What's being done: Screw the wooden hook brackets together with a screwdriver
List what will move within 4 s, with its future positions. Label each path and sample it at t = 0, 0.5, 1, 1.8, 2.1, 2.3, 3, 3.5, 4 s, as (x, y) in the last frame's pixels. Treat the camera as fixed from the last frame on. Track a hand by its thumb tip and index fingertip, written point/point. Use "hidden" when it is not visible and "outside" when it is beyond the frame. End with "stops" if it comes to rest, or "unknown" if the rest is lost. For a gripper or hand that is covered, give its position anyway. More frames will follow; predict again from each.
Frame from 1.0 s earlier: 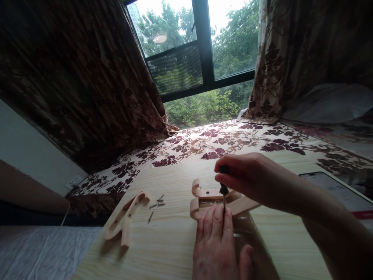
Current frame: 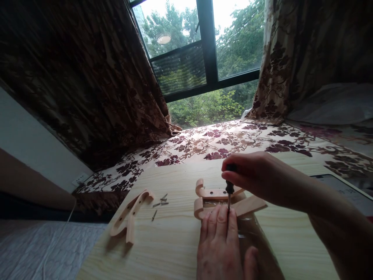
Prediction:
left hand: (251, 246)/(234, 211) (252, 246)/(234, 211) (258, 249)/(236, 212) (247, 242)/(235, 210) (255, 246)/(235, 211) (257, 248)/(234, 212) (257, 252)/(238, 213) (224, 224)/(231, 219) unknown
right hand: (224, 176)/(228, 181) (224, 178)/(228, 181) (222, 182)/(221, 181) (222, 175)/(223, 175) (223, 177)/(224, 179) (222, 178)/(227, 180) (225, 185)/(227, 187) (225, 185)/(228, 191) (225, 186)/(229, 190)

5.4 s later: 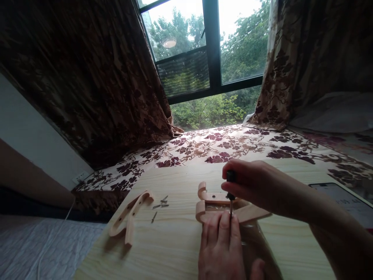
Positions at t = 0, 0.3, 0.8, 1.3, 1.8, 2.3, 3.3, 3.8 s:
black-handled screwdriver: (231, 194) (232, 194) (232, 194) (226, 194) (224, 188) (227, 191) (237, 197) (235, 195)
curved wooden hook bracket: (234, 215) (234, 215) (234, 216) (234, 213) (230, 209) (231, 208) (232, 216) (235, 216)
left hand: (264, 259)/(237, 218) (264, 258)/(236, 217) (262, 259)/(238, 218) (236, 226)/(234, 200) (231, 220)/(231, 196) (229, 222)/(233, 197) (249, 255)/(234, 220) (257, 257)/(238, 219)
right hand: (225, 187)/(230, 186) (226, 185)/(232, 190) (224, 185)/(230, 190) (263, 190)/(248, 174) outside outside (234, 193)/(229, 196) (230, 185)/(229, 191)

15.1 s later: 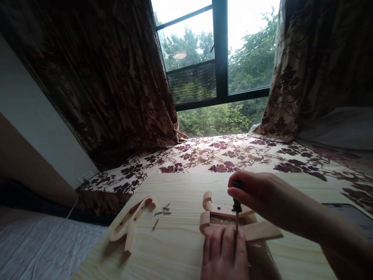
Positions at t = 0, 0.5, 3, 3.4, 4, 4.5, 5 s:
black-handled screwdriver: (237, 205) (238, 205) (248, 189) (251, 186) (243, 188) (239, 189) (237, 186)
curved wooden hook bracket: (240, 232) (241, 232) (237, 209) (239, 207) (236, 207) stops
left hand: (249, 252)/(242, 233) (269, 277)/(243, 232) unknown
right hand: (231, 191)/(235, 197) (231, 191)/(238, 199) (243, 176)/(252, 184) (247, 177)/(253, 184) (240, 180)/(247, 188) (236, 181)/(241, 187) (232, 176)/(236, 182)

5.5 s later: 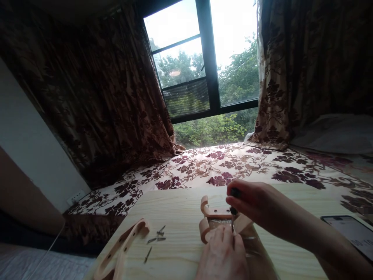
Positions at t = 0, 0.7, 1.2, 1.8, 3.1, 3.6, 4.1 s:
left hand: (231, 256)/(237, 236) outside/(233, 240) (262, 276)/(238, 229) (260, 275)/(236, 228) (250, 249)/(236, 229) unknown

